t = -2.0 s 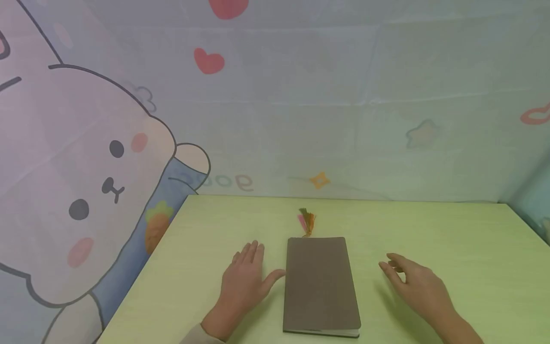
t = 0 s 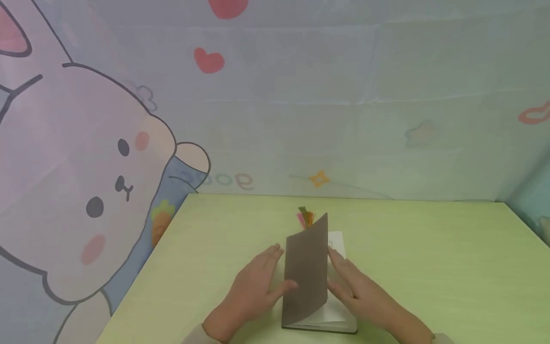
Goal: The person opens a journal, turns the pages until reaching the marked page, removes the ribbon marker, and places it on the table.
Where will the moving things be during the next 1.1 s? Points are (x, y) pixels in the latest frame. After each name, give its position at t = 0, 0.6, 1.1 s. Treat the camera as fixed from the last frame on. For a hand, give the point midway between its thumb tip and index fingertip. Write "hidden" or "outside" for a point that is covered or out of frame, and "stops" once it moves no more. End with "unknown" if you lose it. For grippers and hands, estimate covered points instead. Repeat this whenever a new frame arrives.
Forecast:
left hand: (286, 260) (275, 238) (283, 228)
right hand: (322, 258) (294, 284) (285, 295)

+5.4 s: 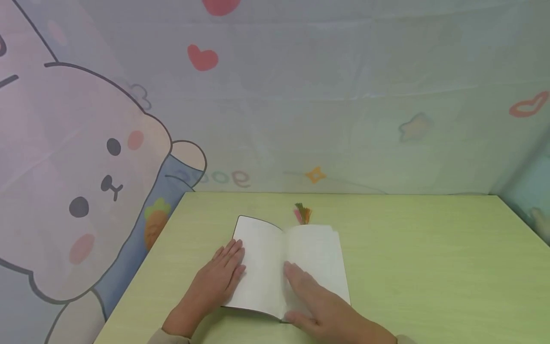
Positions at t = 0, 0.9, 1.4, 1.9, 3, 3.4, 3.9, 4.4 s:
right hand: (286, 283) (272, 310) (271, 312) (276, 311) (326, 287) (324, 289) (322, 264) (308, 264)

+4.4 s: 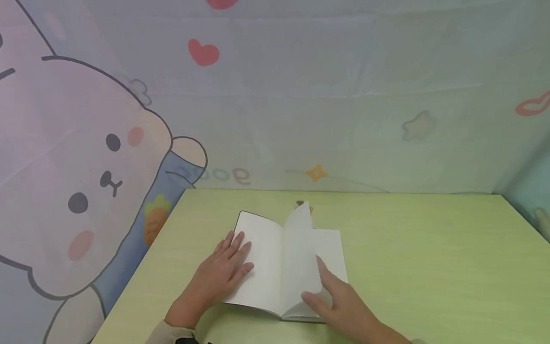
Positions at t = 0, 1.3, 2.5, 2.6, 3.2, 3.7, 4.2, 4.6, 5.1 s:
left hand: (250, 249) (242, 236) (257, 250) stops
right hand: (306, 267) (264, 315) (264, 319) unknown

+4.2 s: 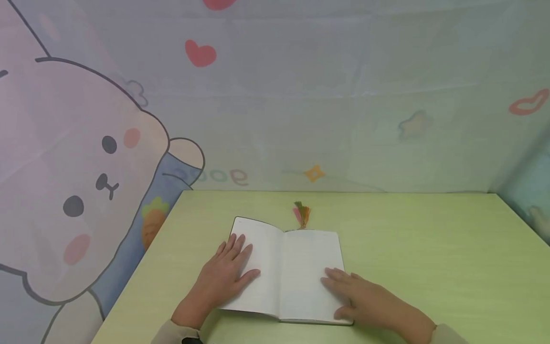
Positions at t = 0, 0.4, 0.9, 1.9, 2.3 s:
right hand: (323, 289) (328, 291) (328, 291) (318, 259) (305, 267)

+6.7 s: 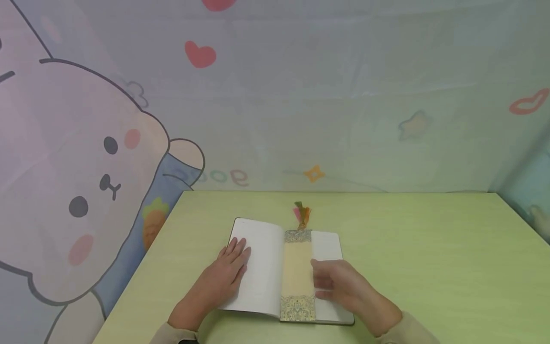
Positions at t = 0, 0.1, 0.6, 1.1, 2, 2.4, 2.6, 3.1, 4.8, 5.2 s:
cream patterned bookmark with tassel: (298, 273) (299, 273) (297, 272) (298, 272) (314, 270) (321, 268) (329, 267) (345, 264) (410, 276) (427, 281)
right hand: (307, 260) (306, 260) (305, 260) (306, 259) (323, 258) (331, 256) (337, 255) (353, 252) (412, 264) (433, 270)

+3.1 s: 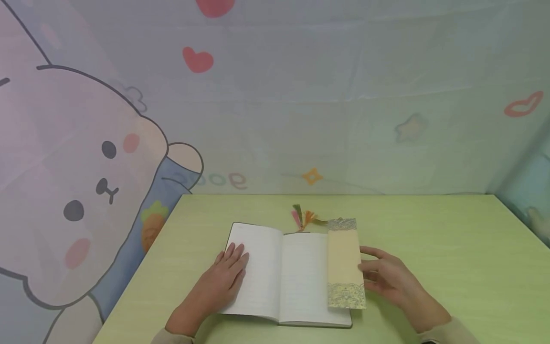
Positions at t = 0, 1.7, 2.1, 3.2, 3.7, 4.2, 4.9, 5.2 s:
cream patterned bookmark with tassel: (345, 262) (407, 272) (423, 276) (453, 288) (452, 291) (451, 286) stops
right hand: (351, 251) (408, 262) (428, 267) (455, 276) (451, 276) (445, 270) (406, 263) (387, 267)

